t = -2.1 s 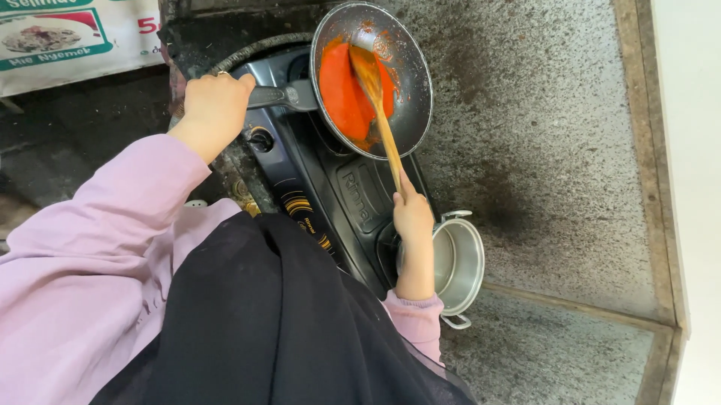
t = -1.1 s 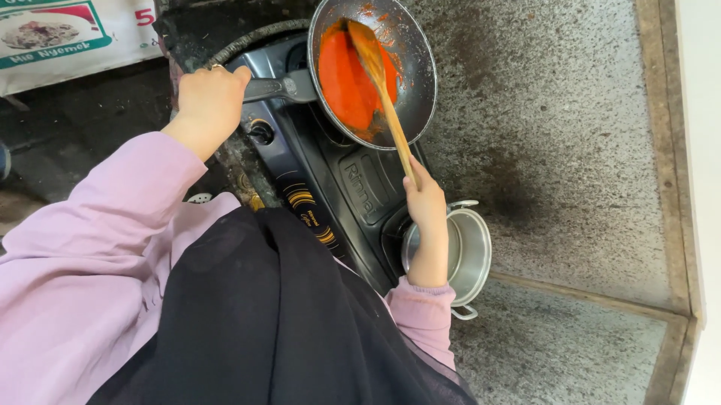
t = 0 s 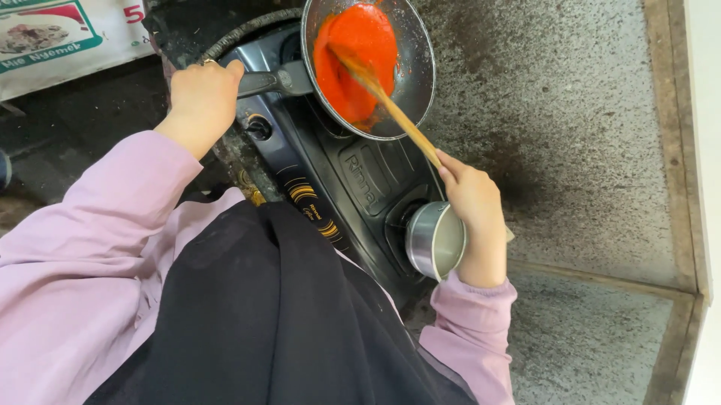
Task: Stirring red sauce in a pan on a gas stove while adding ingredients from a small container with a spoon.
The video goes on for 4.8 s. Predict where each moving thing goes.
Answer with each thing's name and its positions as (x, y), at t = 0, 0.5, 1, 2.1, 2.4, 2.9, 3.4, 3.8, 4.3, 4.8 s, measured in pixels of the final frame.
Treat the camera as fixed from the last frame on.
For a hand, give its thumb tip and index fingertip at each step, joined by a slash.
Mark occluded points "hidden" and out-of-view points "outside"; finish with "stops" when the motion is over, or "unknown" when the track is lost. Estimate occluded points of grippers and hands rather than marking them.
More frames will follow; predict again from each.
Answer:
long wooden spatula: (412, 130) (411, 131) (408, 131) (467, 161) (463, 162) (473, 165) (479, 153) (495, 154) (480, 156) (453, 138)
right hand: (447, 172)/(439, 155) (445, 172)/(438, 155) (441, 168)/(433, 153) (495, 174)/(482, 165) (494, 175)/(477, 165) (507, 174)/(490, 166) (506, 162)/(491, 154) (520, 160)/(507, 152) (505, 165)/(493, 154) (488, 162)/(477, 149)

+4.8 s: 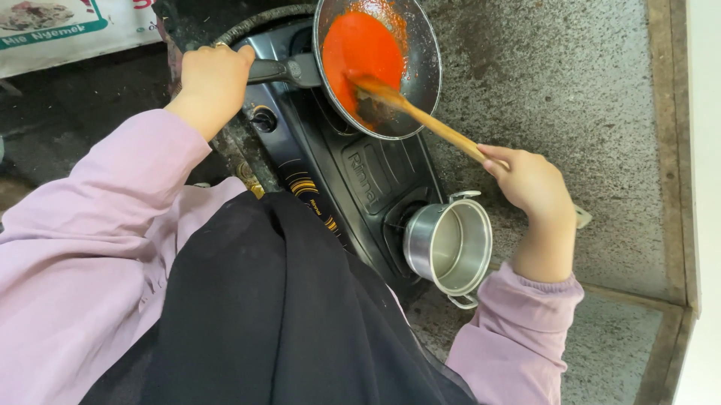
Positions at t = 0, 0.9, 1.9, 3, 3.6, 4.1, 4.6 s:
long wooden spatula: (457, 139) (449, 152) (462, 145) (423, 120) (412, 114) (396, 117) (404, 130)
right hand: (491, 164)/(481, 151) (475, 172)/(462, 158) (483, 165)/(476, 154) (455, 151)/(447, 136) (449, 157)/(441, 141) (432, 171)/(427, 152) (444, 179)/(438, 160)

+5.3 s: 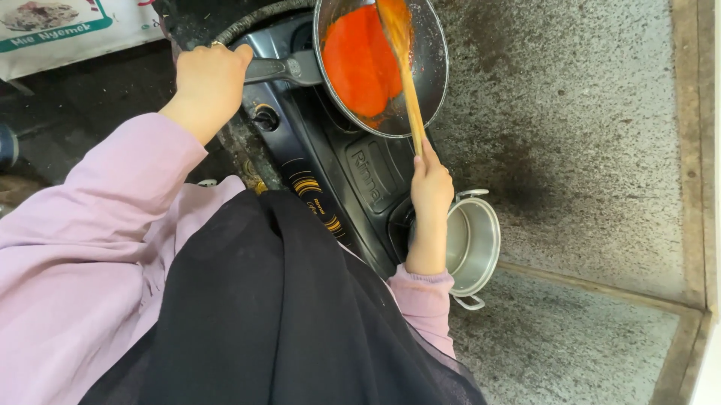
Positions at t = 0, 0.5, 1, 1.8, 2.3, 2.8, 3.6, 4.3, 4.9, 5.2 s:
long wooden spatula: (410, 96) (405, 97) (406, 92) (401, 110) (401, 105) (399, 96) (405, 114) (408, 109) (415, 127) (454, 143)
left hand: (212, 88)/(233, 66) (210, 90)/(231, 68) (229, 80)/(233, 79) (238, 81)/(234, 82) (239, 76)/(233, 81) (244, 73)/(234, 85) (235, 78)/(235, 86) (232, 83)/(235, 83) (215, 97)/(235, 80) (220, 96)/(238, 76)
right hand: (420, 160)/(424, 141) (411, 158)/(416, 139) (405, 158)/(414, 141) (406, 168)/(414, 153) (403, 158)/(412, 141) (398, 152)/(408, 136) (410, 167)/(420, 151) (420, 170)/(425, 156) (434, 190)/(426, 175) (481, 183)/(480, 174)

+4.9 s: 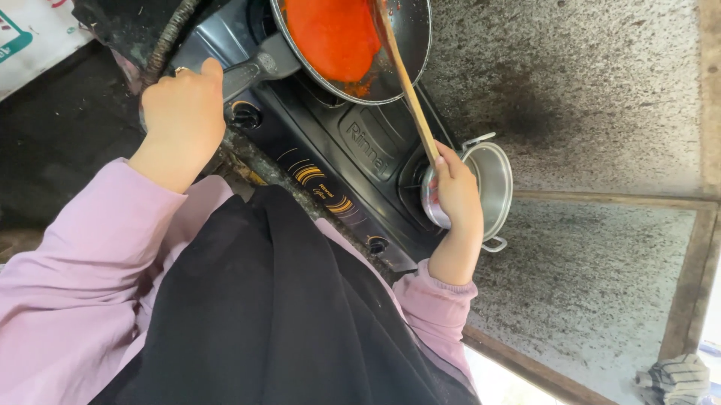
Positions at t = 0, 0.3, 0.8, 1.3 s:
long wooden spatula: (410, 94) (457, 107) (535, 88) (551, 50)
left hand: (189, 115)/(203, 91) (193, 113)/(205, 85) (201, 115)/(209, 92) (208, 121)/(210, 105)
right hand: (443, 159)/(431, 143) (494, 146)/(490, 133) (592, 99)/(577, 84) (611, 52)/(592, 38)

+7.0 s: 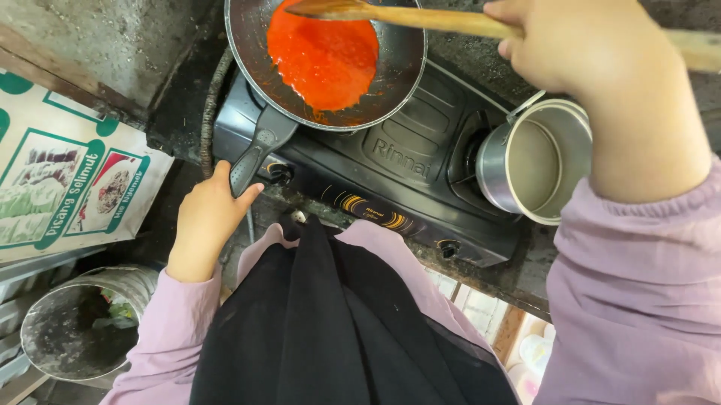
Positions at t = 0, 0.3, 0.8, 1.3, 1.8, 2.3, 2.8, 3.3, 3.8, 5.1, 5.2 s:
long wooden spatula: (479, 24) (432, 99) (436, 119) (459, 128) (451, 132) (450, 131) (446, 127) (445, 127) (453, 133) (476, 95) (516, 93)
left hand: (258, 186)/(228, 181) (258, 184)/(229, 175) (256, 182)/(226, 180) (252, 181)/(219, 164) (251, 180)/(222, 165) (252, 179)/(222, 163) (254, 180)/(226, 177) stops
right hand: (504, 45)/(489, 11) (459, 126)/(447, 89) (474, 138)/(457, 111) (489, 141)/(474, 120) (476, 146)/(466, 124) (473, 144)/(460, 123) (467, 139)/(447, 112) (469, 139)/(451, 114) (479, 144)/(459, 121) (496, 111)/(477, 86) (540, 105)/(521, 87)

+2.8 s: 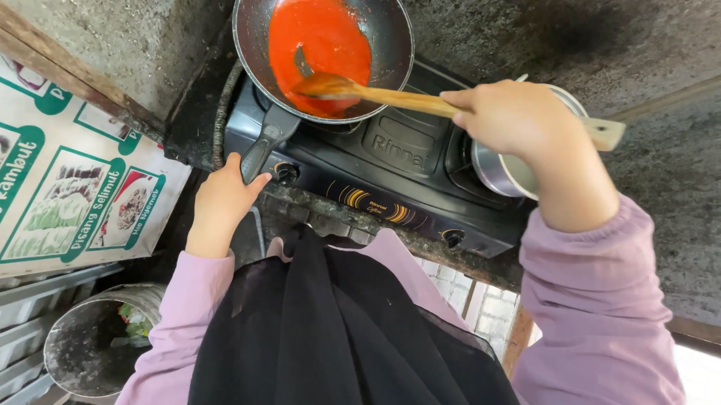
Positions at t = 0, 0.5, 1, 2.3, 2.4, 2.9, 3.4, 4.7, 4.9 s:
long wooden spatula: (439, 106) (439, 106) (447, 112) (464, 75) (500, 70) (499, 47) (513, 54) (501, 26) (506, 52)
right hand: (459, 113)/(440, 94) (460, 113)/(444, 96) (470, 117)/(451, 102) (483, 86)/(465, 68) (522, 77)/(505, 66) (501, 49)/(485, 43) (539, 58)/(521, 51) (520, 35)/(507, 17) (530, 58)/(517, 45)

